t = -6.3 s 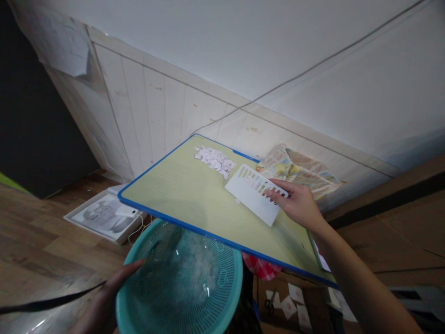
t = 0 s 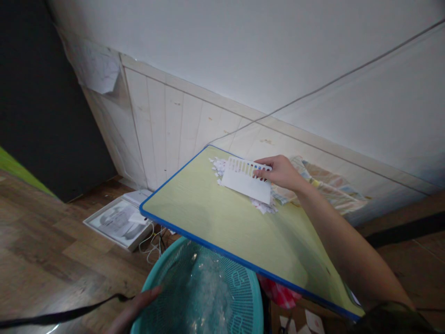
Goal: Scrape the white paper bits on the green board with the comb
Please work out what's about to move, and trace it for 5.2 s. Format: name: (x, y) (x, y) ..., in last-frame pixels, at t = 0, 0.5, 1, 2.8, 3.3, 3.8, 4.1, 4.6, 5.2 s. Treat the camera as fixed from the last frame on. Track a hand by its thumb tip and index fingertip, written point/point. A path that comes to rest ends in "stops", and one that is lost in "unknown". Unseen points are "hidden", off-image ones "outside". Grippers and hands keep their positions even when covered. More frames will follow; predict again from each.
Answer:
white slotted plastic comb: (247, 179) (248, 176) (247, 184) (277, 212) (270, 204) (245, 191) (236, 177) (231, 175) (231, 178)
teal plastic colander: hidden hidden (199, 299) hidden hidden (183, 290) (176, 288) stops
white paper bits: (220, 169) (220, 168) (220, 168) (231, 172) (231, 172) (231, 172) (216, 165) (214, 163) (211, 162)
right hand: (256, 173)/(251, 167) (258, 169)/(253, 163) (258, 176)/(251, 169) (291, 209)/(290, 203) (279, 202)/(278, 196) (256, 189)/(252, 182) (246, 176)/(242, 168) (242, 172)/(237, 166) (240, 175)/(236, 168)

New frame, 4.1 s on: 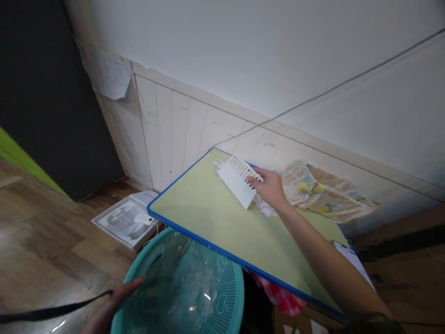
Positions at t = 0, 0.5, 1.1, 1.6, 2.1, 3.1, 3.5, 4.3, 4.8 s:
white slotted plastic comb: (240, 180) (235, 178) (235, 181) (224, 176) (224, 197) (233, 240) (234, 226) (232, 223) (231, 239)
teal plastic colander: (180, 288) (180, 285) (179, 286) (176, 286) (179, 290) (187, 301) stops
white paper bits: (220, 168) (219, 166) (218, 166) (234, 175) stops
right hand: (250, 178)/(246, 171) (246, 174)/(241, 169) (244, 178)/(240, 171) (234, 177)/(230, 171) (236, 199)/(228, 194) (264, 248)/(252, 244) (262, 233)/(253, 228) (256, 227)/(246, 223) (260, 242)/(247, 238)

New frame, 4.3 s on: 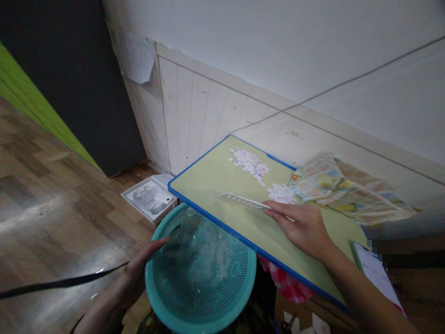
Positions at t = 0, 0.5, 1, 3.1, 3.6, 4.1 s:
white slotted plastic comb: (247, 205) (245, 219) (243, 188) (328, 193) (312, 193) (314, 190)
teal plastic colander: (201, 268) (200, 268) (200, 268) hidden (227, 170) (241, 151)
right hand: (272, 212)/(261, 207) (275, 227)/(263, 220) (264, 196)/(256, 188) (345, 199)/(337, 189) (328, 206)/(323, 196) (326, 204)/(316, 195)

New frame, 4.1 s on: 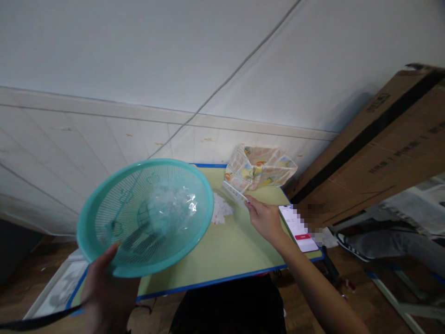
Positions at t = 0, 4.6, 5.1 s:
white slotted plastic comb: (237, 197) (296, 274) (265, 243)
teal plastic colander: (146, 216) (263, 179) (263, 179)
patterned fabric basket: (259, 168) hidden (202, 310)
right hand: (248, 206)/(241, 199) (342, 268)/(335, 265) (284, 250)/(284, 245)

